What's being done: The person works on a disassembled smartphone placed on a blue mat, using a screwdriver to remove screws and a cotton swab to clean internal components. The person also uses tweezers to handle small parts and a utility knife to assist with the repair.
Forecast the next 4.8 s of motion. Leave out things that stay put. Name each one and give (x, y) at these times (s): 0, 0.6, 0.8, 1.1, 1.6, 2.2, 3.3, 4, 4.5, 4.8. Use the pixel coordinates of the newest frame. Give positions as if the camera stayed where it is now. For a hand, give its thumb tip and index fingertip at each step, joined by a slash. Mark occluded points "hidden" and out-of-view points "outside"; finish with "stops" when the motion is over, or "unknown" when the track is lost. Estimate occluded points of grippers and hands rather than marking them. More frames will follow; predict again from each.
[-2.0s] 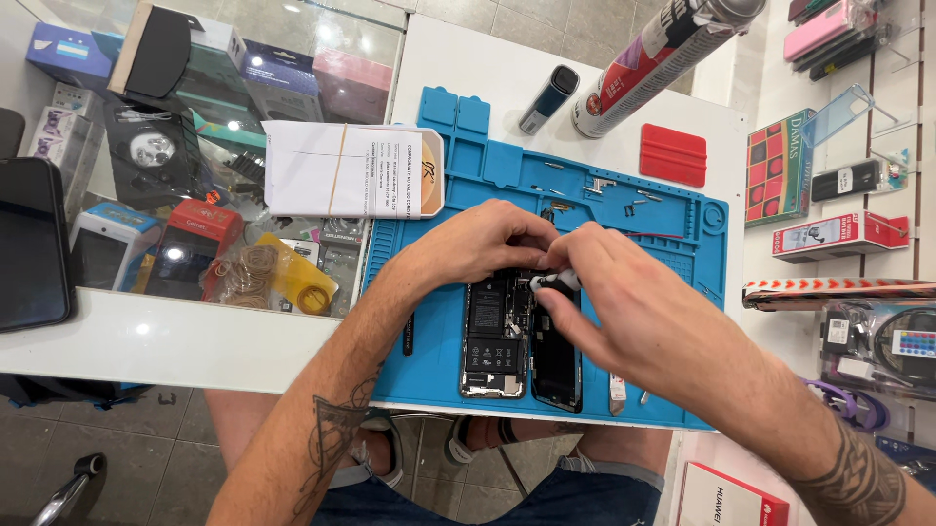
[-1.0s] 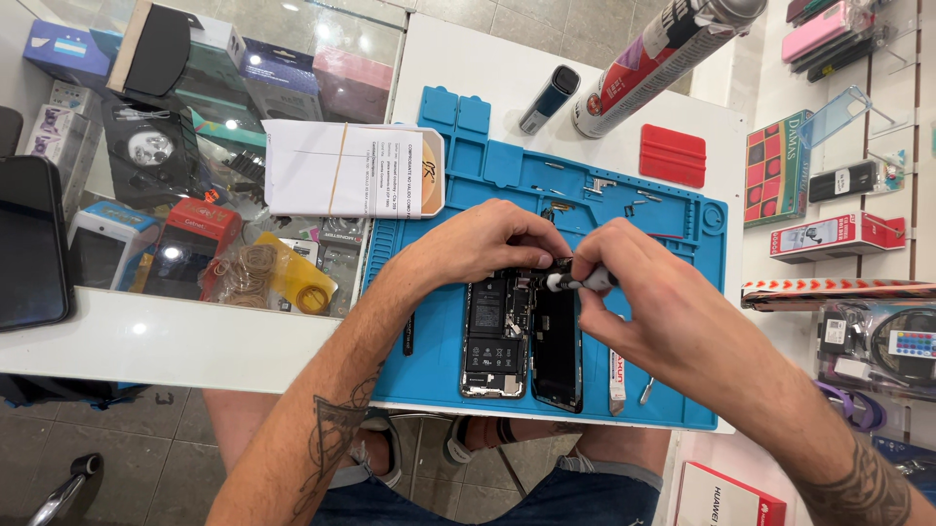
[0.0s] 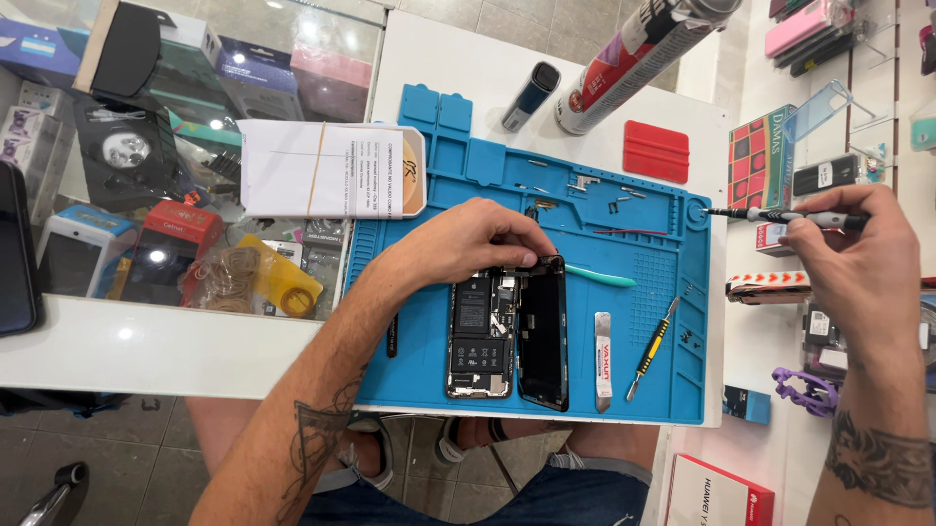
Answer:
black and silver precision screwdriver: (797, 218) (574, 292) (567, 292) (566, 292) (538, 301) (532, 290) (536, 294) (560, 296) stops
black smartphone display panel: (543, 336) (541, 341) (542, 341) (540, 340) (536, 352) (535, 356) (538, 353) (539, 342) stops
left hand: (533, 260)/(552, 259) (539, 275)/(551, 265) (540, 278)/(550, 265) (539, 280)/(551, 266) (539, 280)/(550, 268) (531, 274)/(535, 276) (532, 271)/(534, 273) (535, 269)/(547, 265) stops
right hand: (795, 220)/(809, 207) (564, 289)/(587, 295) (558, 290)/(579, 294) (557, 289)/(578, 294) (536, 316)/(539, 307) (527, 307)/(532, 290) (525, 312)/(528, 288) (563, 313)/(562, 299) stops

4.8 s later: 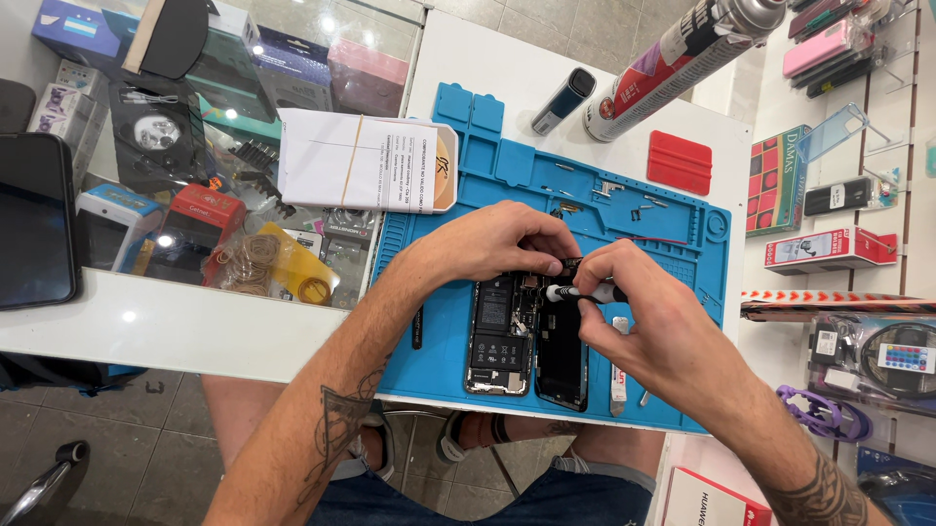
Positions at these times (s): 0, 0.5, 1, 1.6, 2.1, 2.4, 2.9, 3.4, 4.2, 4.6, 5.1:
black and silver precision screwdriver: (586, 294) (586, 292) (586, 292) (604, 295) (816, 240) (803, 241) (608, 349) hidden hidden hidden hidden
black smartphone display panel: (562, 340) (562, 340) (560, 340) (562, 337) (563, 335) (564, 334) (565, 333) (547, 378) stops
left hand: (563, 269)/(574, 268) (562, 268)/(574, 266) (562, 270)/(573, 266) (561, 269)/(574, 265) (561, 263)/(575, 263) (560, 264)/(574, 263) (551, 260)/(579, 261) (544, 246)/(579, 264) stops
right hand: (585, 309)/(588, 296) (586, 308)/(587, 294) (585, 308)/(586, 295) (609, 313)/(608, 297) (819, 245)/(833, 231) (808, 245)/(820, 233) (602, 375)/(618, 373) (536, 325)/(539, 305) (520, 306)/(534, 301) (532, 314)/(540, 314) (519, 301)/(531, 298)

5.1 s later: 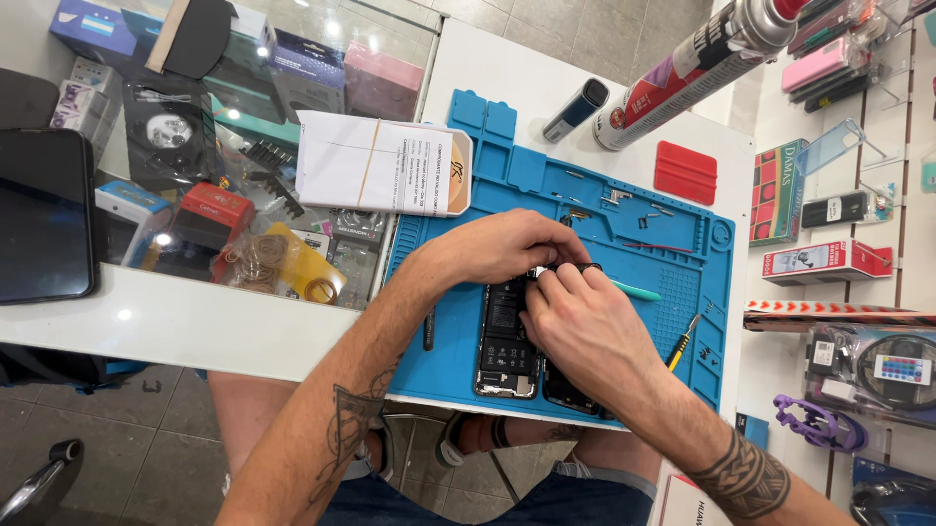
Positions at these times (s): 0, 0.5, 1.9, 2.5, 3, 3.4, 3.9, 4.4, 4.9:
black smartphone display panel: (562, 384) (559, 376) (563, 341) (569, 336) (572, 337) (571, 336) (560, 337) (563, 332) (557, 337)
small metal connector bracket: hidden hidden (558, 304) (629, 247) stops
left hand: (551, 250)/(589, 264) (554, 253)/(588, 267) (551, 255)/(582, 267) (566, 263)/(581, 263) (541, 279)/(541, 281) (538, 274)/(533, 276) (567, 264)/(573, 271) stops
right hand: (530, 303)/(542, 300) (548, 307)/(553, 297) (573, 305)/(589, 327) (603, 293)/(606, 290) (582, 309)/(588, 343) (578, 308)/(594, 346) (594, 319)/(573, 320) (564, 401)/(550, 383) (427, 349)/(422, 308)

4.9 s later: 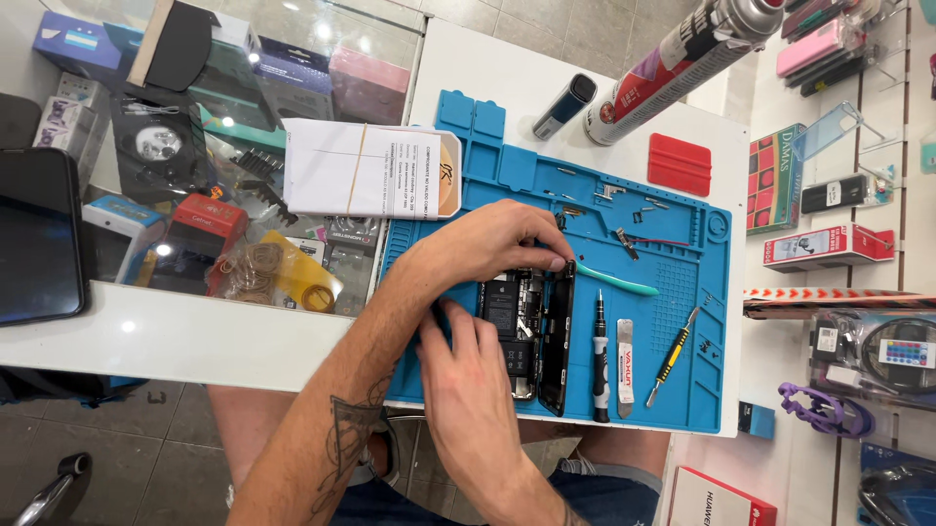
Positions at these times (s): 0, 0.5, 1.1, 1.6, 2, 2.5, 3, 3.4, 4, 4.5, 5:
black smartphone display panel: (556, 338) (558, 336) (565, 332) (571, 331) (574, 320) stops
black tweezers: (437, 343) (450, 352) (526, 399) (532, 398) (531, 341) (534, 339) (529, 332) stops
right hand: (426, 356)/(418, 315) (447, 377)/(453, 347) (521, 414)/(526, 394) (517, 390)/(524, 385) (525, 349)/(531, 331) (523, 336)/(522, 336) (524, 336)/(524, 338) stops

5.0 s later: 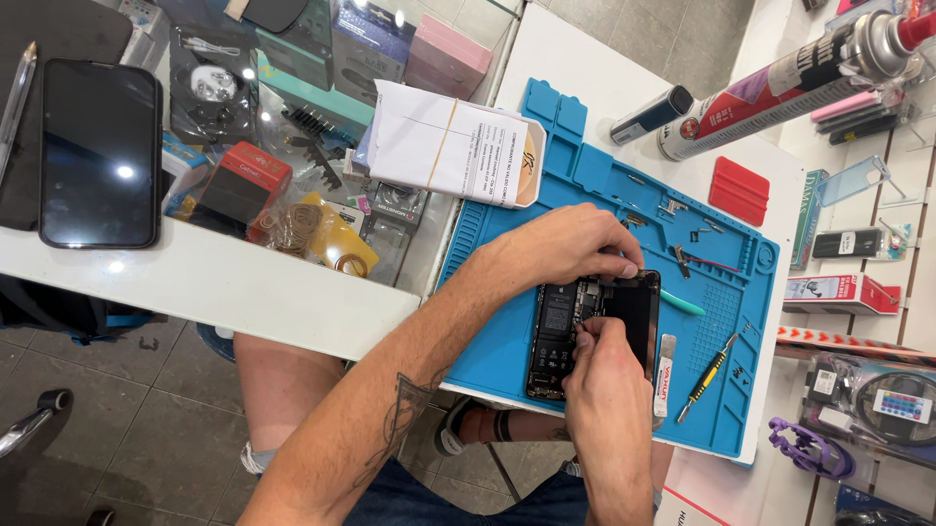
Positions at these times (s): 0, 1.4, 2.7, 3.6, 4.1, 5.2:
opened smartphone body with battery: (560, 338) (560, 338) (560, 338) (560, 338) (562, 334) (611, 338)
black smartphone display panel: (635, 321) (635, 320) (637, 319) (637, 315) (623, 345) (654, 307)
black tweezers: (589, 332) (589, 331) (590, 329) (591, 328) (563, 389) hidden
left hand: (633, 270)/(631, 277) (632, 269)/(630, 277) (631, 268)/(630, 276) (631, 269)/(630, 276) (630, 270)/(629, 276) (588, 299)/(597, 290)
right hand: (587, 338)/(584, 340) (587, 337)/(587, 337) (586, 333)/(584, 337) (589, 330)/(585, 333) (527, 382)/(562, 374) (642, 381)/(649, 361)

